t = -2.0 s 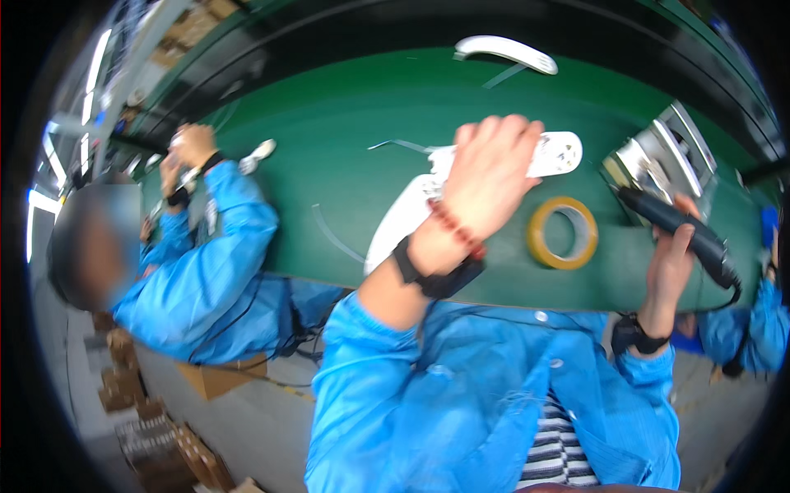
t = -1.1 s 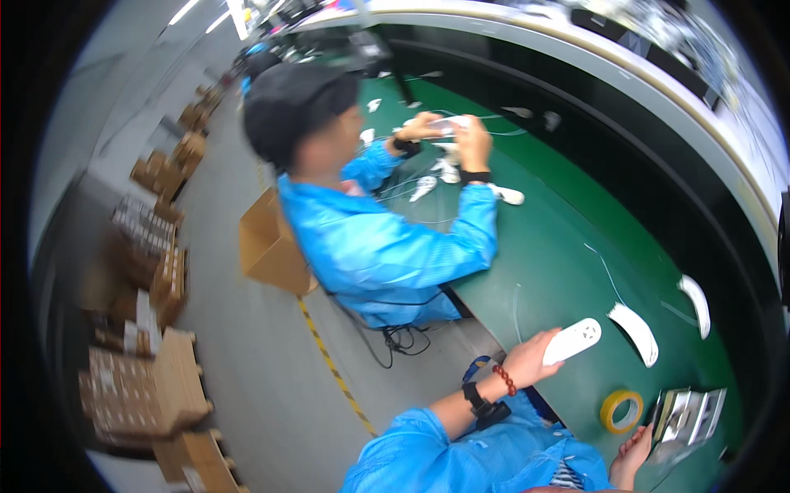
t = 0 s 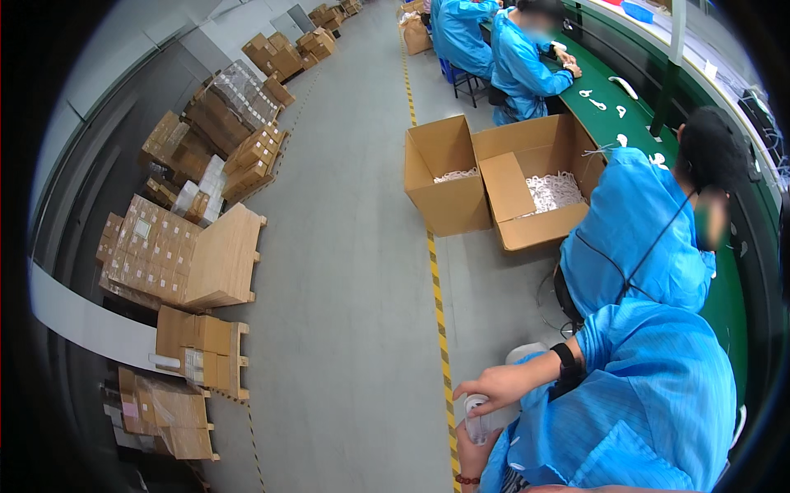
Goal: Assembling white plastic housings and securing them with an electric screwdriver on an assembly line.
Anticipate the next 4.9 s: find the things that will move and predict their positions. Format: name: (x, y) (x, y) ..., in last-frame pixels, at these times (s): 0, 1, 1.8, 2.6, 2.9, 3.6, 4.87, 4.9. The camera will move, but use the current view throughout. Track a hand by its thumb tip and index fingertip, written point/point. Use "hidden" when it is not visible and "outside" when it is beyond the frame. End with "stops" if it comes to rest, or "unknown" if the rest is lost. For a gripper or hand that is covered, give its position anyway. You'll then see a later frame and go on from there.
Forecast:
white curved plastic housing with wire: (479, 417) (335, 168) (359, 51) (421, 19) (457, 20) (509, 30) stops
left hand: (499, 429)/(467, 420) (344, 193)/(350, 193) (334, 112)/(337, 113) (397, 52)/(400, 53) (418, 48)/(421, 50) (450, 32)/(451, 34) stops
right hand: (470, 415)/(454, 399) (331, 169)/(335, 174) (369, 61)/(373, 57) (433, 26)/(439, 26) (469, 26)/(474, 28) (517, 36)/(520, 38) (482, 62)/(483, 65) (480, 63)/(482, 67)

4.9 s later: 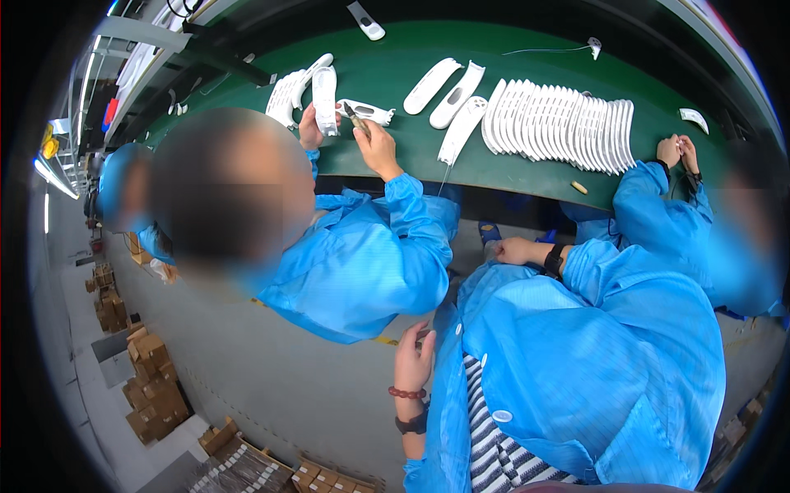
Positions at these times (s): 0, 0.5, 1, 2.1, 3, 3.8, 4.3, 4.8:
left hand: (432, 336)/(424, 325) (417, 349)/(414, 335) (462, 373)/(465, 357) (582, 452)/(585, 443) (546, 399)/(541, 395) (667, 379)/(663, 375) (686, 358)/(682, 356) (715, 328)/(712, 326)
right hand: (496, 260)/(497, 257) (505, 284)/(507, 282) (536, 343)/(537, 338) (512, 463)/(511, 460) (609, 445)/(607, 443) (657, 438)/(655, 438) (691, 401)/(689, 399) (737, 353)/(735, 351)

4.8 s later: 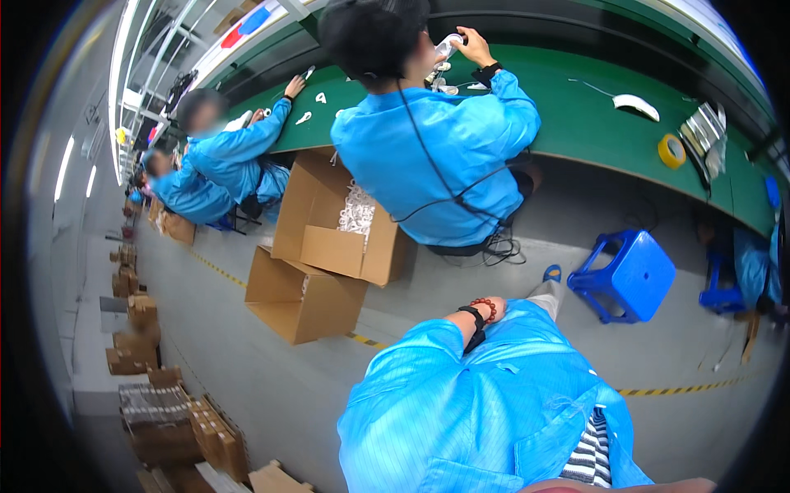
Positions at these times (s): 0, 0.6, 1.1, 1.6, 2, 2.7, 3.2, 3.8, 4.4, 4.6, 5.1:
black electric screwdriver: (695, 164) (695, 164) (695, 164) (695, 164) (695, 164) (695, 164) (695, 164) (675, 162) (686, 127) (702, 126) (705, 120)
left hand: (502, 316)/(499, 313) (544, 288)/(544, 288) (602, 238)/(589, 246) (585, 234)/(576, 239) (605, 244)/(601, 248) (603, 211)/(597, 211) (601, 210)/(595, 213) (602, 208)/(595, 212) (598, 208)/(592, 211) (606, 207)/(600, 208) (629, 122)/(629, 113)
right hand: (586, 375)/(589, 371) (660, 296)/(657, 295) (677, 262)/(675, 263) (663, 260)/(663, 261) (674, 251)/(671, 253) (640, 207)/(639, 195) (700, 221)/(710, 219) (695, 208)/(704, 204) (690, 170)/(690, 152) (720, 154)/(711, 140) (712, 145)/(714, 138)

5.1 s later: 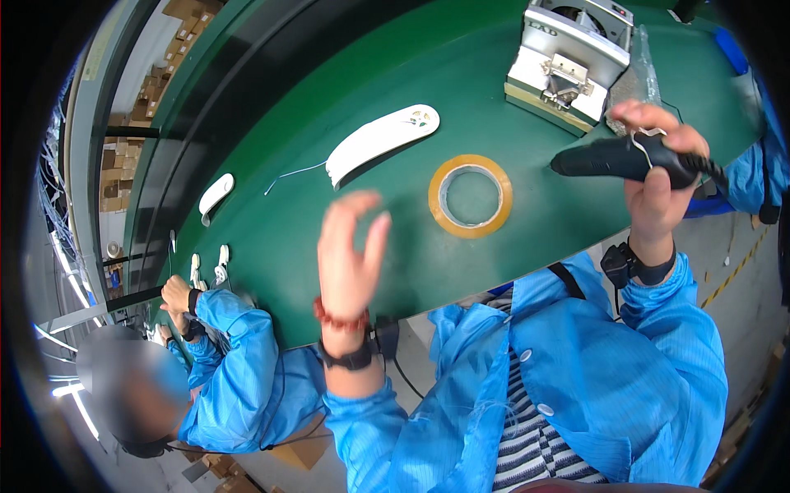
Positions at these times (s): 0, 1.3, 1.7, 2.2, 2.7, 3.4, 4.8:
white curved plastic housing with wire: (380, 138) (361, 33) outside stops
white curved plastic housing with wire: (216, 195) (216, 195) (216, 195) (215, 172) (221, 159) (234, 145) (235, 297)
black electric screwdriver: (621, 159) (575, 173) (580, 88) (579, 98) (534, 125) (513, 149) (550, 167)
left hand: (385, 224)/(376, 203) (332, 81)/(330, 52) (331, 76)/(321, 54) (264, 149)/(262, 132) (278, 132)/(275, 126) (253, 129)/(244, 123) (242, 230)/(280, 186)
right hand: (663, 184)/(669, 130) (552, 263)/(567, 184) (600, 244)/(612, 160) (606, 234)/(618, 159) (638, 216)/(630, 149) (643, 196)/(640, 131) (627, 141)/(630, 85)

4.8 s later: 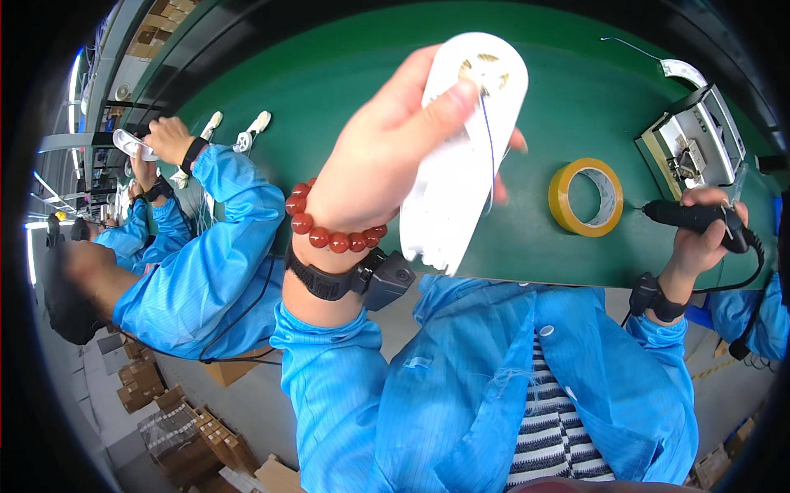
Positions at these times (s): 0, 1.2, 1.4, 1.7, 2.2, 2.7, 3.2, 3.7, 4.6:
white curved plastic housing with wire: (459, 154) (600, 201) (599, 207) (573, 216) (576, 209) (577, 208) (579, 207) (572, 210) (583, 212)
black electric screwdriver: (694, 219) (708, 252) (709, 250) (709, 260) (761, 187) (754, 175) (724, 188) (704, 178) (706, 190)
roll of yellowish tape: (585, 197) (595, 198) (591, 193) (565, 206) (569, 211) stops
left hand: (473, 81)/(498, 74) (586, 248)/(616, 168) (577, 239)/(615, 176) (546, 252)/(583, 183) (555, 233)/(561, 181) (558, 233)/(561, 181) (576, 231)/(570, 178) (578, 234)/(573, 180) (569, 204)/(573, 197)
right hand: (720, 231)/(736, 199) (684, 233)/(693, 225) (681, 232)/(691, 224) (675, 252)/(687, 235) (745, 158)/(739, 161) (735, 146)/(730, 149) (740, 180)/(724, 155) (690, 183)/(674, 147) (733, 213)/(698, 158)

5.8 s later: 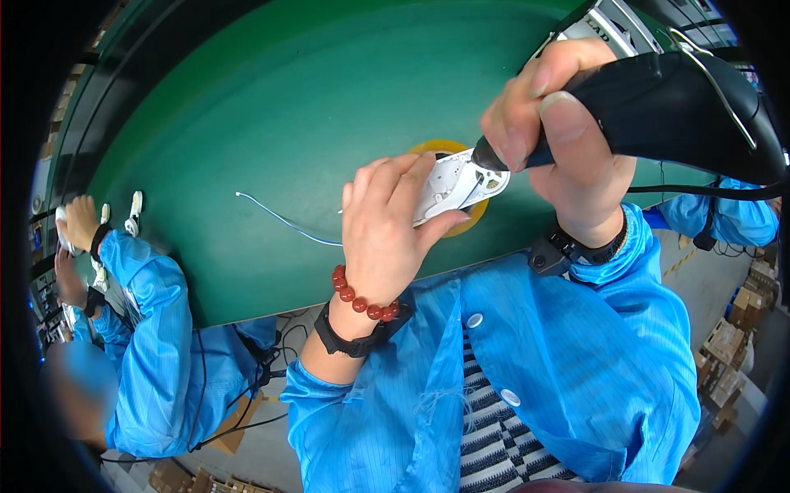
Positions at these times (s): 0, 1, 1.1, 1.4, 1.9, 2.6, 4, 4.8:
black electric screwdriver: (617, 115) (615, 100) (616, 98) (687, 107) (686, 72) (650, 56) (631, 180) (679, 82)
left hand: (451, 217)/(430, 160) (463, 217)/(439, 160) (463, 216)/(440, 160) (448, 221)/(428, 154) (420, 209)/(399, 155) (414, 209)/(395, 159) (441, 210)/(410, 154) (420, 217)/(395, 158)
right hand: (570, 116)/(535, 76) (501, 104)/(511, 105) (504, 103)/(510, 102) (726, 108)/(696, 72) (666, 46)/(657, 42) (629, 34)/(623, 35) (532, 209)/(548, 150) (676, 57)/(666, 48)

